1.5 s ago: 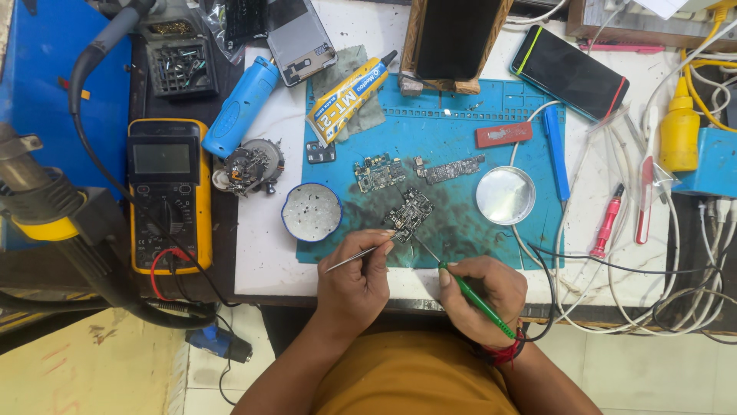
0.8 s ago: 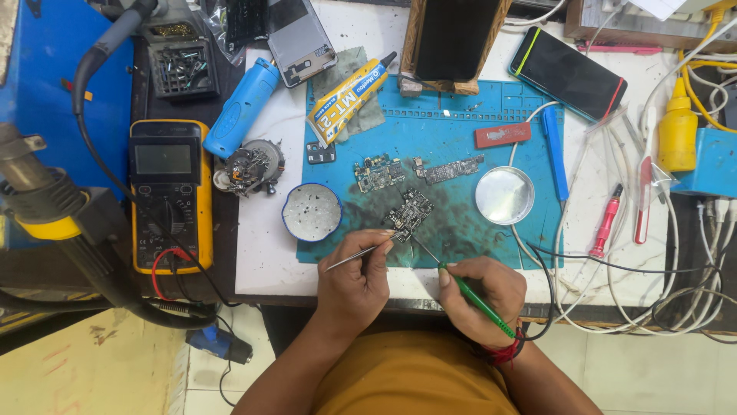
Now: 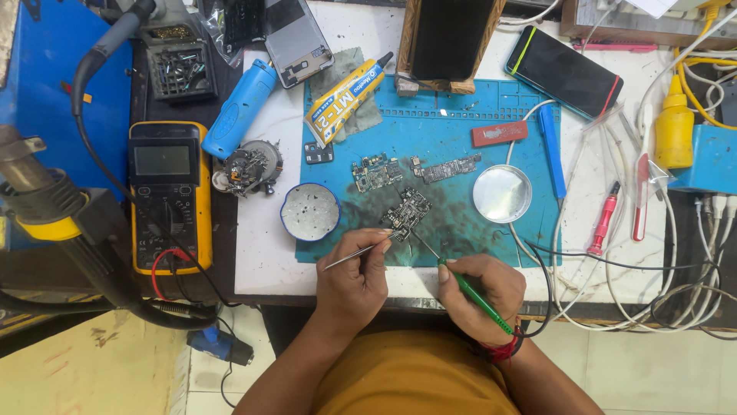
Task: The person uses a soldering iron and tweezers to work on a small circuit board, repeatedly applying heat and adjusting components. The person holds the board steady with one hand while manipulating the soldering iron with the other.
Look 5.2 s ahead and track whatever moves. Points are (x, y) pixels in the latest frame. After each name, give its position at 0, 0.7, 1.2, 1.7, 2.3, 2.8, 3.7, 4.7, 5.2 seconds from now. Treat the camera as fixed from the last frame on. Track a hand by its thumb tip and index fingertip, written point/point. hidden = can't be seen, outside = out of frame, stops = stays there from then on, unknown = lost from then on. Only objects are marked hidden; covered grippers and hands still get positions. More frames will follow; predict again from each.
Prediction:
green soldering iron: (470, 292) (469, 290) (467, 290) (469, 285) (471, 282) (470, 283) (471, 282) (508, 246) (491, 264)
metal tweezers: (358, 252) (358, 254) (358, 254) (359, 252) (358, 252) (358, 252) (358, 252) (352, 285) (355, 237)
left hand: (386, 242)/(381, 237) (386, 242)/(380, 237) (386, 242)/(381, 235) (386, 242)/(380, 237) (387, 242)/(380, 237) (386, 242)/(380, 235) (386, 241)/(379, 235) (374, 266)/(369, 261) (393, 231)/(393, 224)
right hand: (444, 269)/(454, 266) (444, 267)/(453, 262) (443, 266)/(451, 261) (445, 263)/(453, 259) (448, 260)/(456, 255) (447, 261)/(455, 257) (450, 260)/(458, 255) (529, 255)/(500, 209) (471, 251)/(473, 238)

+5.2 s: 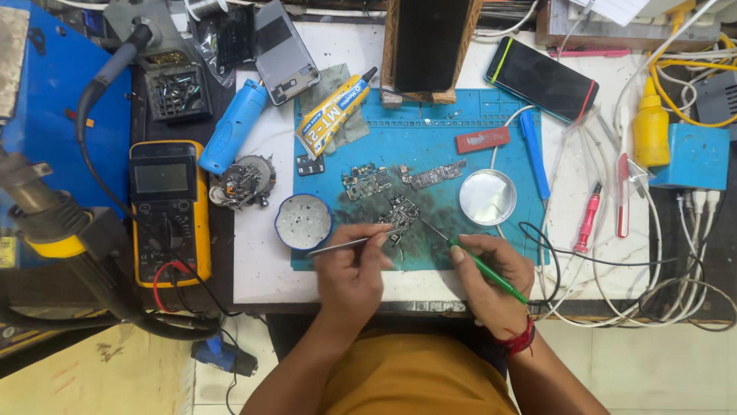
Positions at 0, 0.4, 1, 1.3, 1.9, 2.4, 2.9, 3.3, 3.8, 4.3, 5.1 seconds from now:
metal tweezers: (346, 244) (361, 242) stops

